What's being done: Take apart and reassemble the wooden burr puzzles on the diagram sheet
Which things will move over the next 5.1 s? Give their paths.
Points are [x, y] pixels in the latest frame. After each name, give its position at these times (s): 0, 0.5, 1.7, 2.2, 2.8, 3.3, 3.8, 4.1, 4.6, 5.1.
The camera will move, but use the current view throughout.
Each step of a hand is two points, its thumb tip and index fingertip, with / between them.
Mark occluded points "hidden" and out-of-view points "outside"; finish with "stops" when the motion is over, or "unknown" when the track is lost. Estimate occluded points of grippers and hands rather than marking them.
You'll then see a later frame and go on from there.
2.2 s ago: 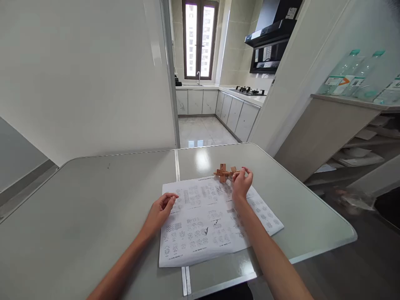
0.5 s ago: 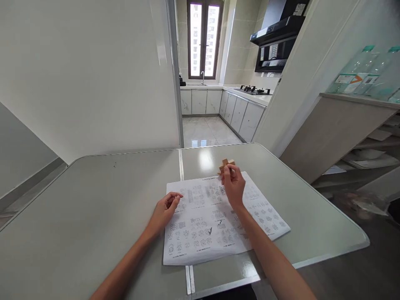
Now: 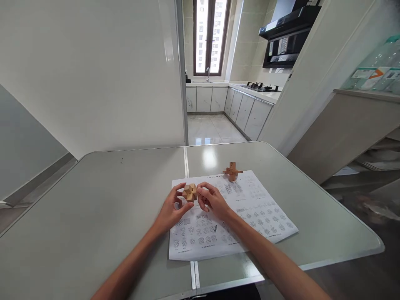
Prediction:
light wooden burr puzzle: [190, 193] [186, 194] [188, 197] [188, 194] [186, 194] [186, 195] [187, 198] [187, 198] [186, 200] [188, 205]
left hand: [193, 201]/[187, 185] [193, 203]/[186, 185] [181, 193]/[191, 186] [191, 200]/[190, 189] [191, 201]/[189, 190] [191, 201]/[188, 190] [192, 205]/[189, 191] [192, 205]/[189, 191] [192, 208]/[190, 192] [192, 218]/[194, 197]
right hand: [199, 189]/[198, 193] [194, 193]/[192, 190] [193, 193]/[190, 197] [200, 186]/[197, 195] [193, 192]/[194, 195] [193, 193]/[194, 196] [189, 203]/[188, 207] [192, 202]/[190, 206] [189, 205]/[188, 209] [193, 212]/[192, 219]

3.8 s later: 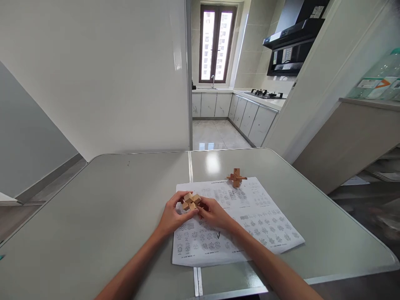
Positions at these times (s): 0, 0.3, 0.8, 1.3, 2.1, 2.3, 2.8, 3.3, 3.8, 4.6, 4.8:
left hand: [196, 209]/[194, 195] [197, 209]/[194, 195] [197, 212]/[195, 196] [197, 222]/[199, 201] [196, 212]/[196, 199] [196, 212]/[196, 199] [196, 213]/[196, 199] [196, 211]/[194, 194] [196, 213]/[194, 194] [195, 216]/[195, 194] [195, 217]/[196, 195]
right hand: [194, 207]/[193, 211] [196, 206]/[195, 210] [194, 209]/[193, 213] [198, 216]/[197, 223] [196, 209]/[193, 213] [196, 208]/[195, 216] [197, 209]/[194, 219] [197, 205]/[195, 211] [197, 207]/[195, 215] [196, 209]/[197, 218] [196, 211]/[199, 218]

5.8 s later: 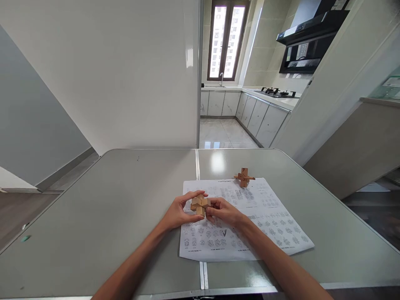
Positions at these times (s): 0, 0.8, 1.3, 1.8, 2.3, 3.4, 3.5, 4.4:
light wooden burr puzzle: [200, 204] [199, 199] [198, 197] [200, 200] [195, 203] [203, 188] [202, 188] [201, 191]
left hand: [203, 218]/[205, 191] [204, 209]/[202, 187] [203, 204]/[204, 191] [202, 205]/[204, 193] [203, 211]/[203, 199] [192, 196]/[185, 187] [191, 196]/[184, 188] [198, 197]/[198, 201]
right hand: [204, 210]/[202, 214] [204, 202]/[200, 206] [204, 201]/[202, 196] [202, 210]/[197, 209] [201, 209]/[196, 212] [208, 193]/[204, 195] [208, 194]/[203, 194] [206, 197]/[204, 201]

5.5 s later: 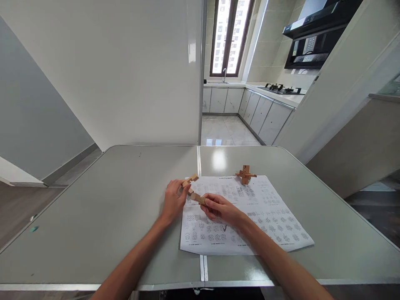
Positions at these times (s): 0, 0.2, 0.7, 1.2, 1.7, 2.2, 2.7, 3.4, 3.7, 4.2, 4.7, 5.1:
dark wooden cross puzzle: [246, 174] [246, 174] [246, 174] [246, 174] [246, 174] [246, 174] [246, 174] [230, 169] [208, 181] [200, 191] stops
light notched wooden piece: [191, 179] [183, 179] [175, 182] [184, 190] [187, 193] [186, 190] [186, 189] stops
light notched wooden piece: [198, 198] [198, 193] [202, 191] [202, 190] [200, 191] [194, 189] stops
left hand: [190, 185]/[191, 186] [183, 182]/[183, 183] [177, 183]/[175, 188] [185, 192]/[179, 198] [190, 196]/[185, 194] [193, 196]/[187, 181] [190, 193]/[184, 180] [191, 190]/[186, 179] [195, 191]/[194, 184] [203, 203]/[202, 184] [204, 207]/[199, 181] [206, 212]/[202, 182]
right hand: [205, 200]/[204, 206] [204, 194]/[205, 197] [204, 194]/[208, 195] [205, 194]/[208, 195] [205, 196]/[206, 194] [204, 198]/[200, 194] [240, 169]/[232, 173] [225, 174]/[220, 181] [206, 190]/[204, 200] [198, 202]/[201, 211] [209, 189]/[211, 200] [209, 191]/[210, 200]

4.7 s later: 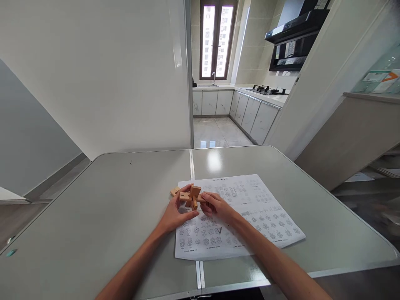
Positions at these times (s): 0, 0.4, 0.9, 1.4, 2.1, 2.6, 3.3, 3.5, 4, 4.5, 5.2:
dark wooden cross puzzle: [193, 197] [195, 199] [193, 197] [198, 204] [200, 200] [199, 196] [185, 182] [191, 186] [199, 194] [198, 191] [199, 190]
left hand: [198, 212]/[192, 186] [200, 217]/[195, 187] [198, 213]/[193, 185] [205, 224]/[199, 188] [195, 202]/[193, 197] [190, 197]/[188, 193] [176, 185]/[175, 184] [183, 188]/[182, 187] [191, 195]/[191, 192] [186, 191]/[186, 189] [187, 191]/[186, 189]
right hand: [202, 193]/[205, 205] [202, 195]/[204, 205] [205, 190]/[197, 195] [206, 192]/[188, 200] [208, 187]/[196, 201] [207, 188]/[192, 203] [193, 212]/[199, 196] [192, 214]/[196, 197] [196, 211]/[198, 181] [200, 204]/[200, 181] [200, 204]/[202, 180]

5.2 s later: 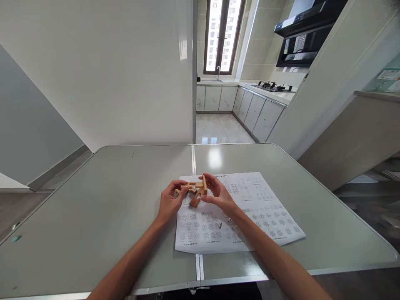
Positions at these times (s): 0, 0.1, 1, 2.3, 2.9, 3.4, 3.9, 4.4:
dark slotted wooden piece: [196, 199] [196, 199] [196, 199] [196, 199] [192, 202] [187, 202] stops
dark slotted wooden piece: hidden hidden [205, 183] [201, 191] [200, 194] [197, 196] stops
slim notched wooden bar: hidden hidden [191, 185] [181, 185] [180, 187] [178, 187] stops
left hand: [188, 186]/[187, 184] [187, 186]/[187, 183] [187, 186]/[186, 185] [197, 200]/[194, 199] [187, 190]/[183, 186] [186, 188]/[183, 180] [184, 187]/[183, 180] [186, 192]/[180, 180]
right hand: [201, 198]/[203, 175] [201, 199]/[202, 176] [204, 198]/[202, 176] [197, 201]/[198, 184] [197, 202]/[196, 187] [197, 202]/[196, 193] [195, 204]/[194, 193] [194, 204]/[191, 193]

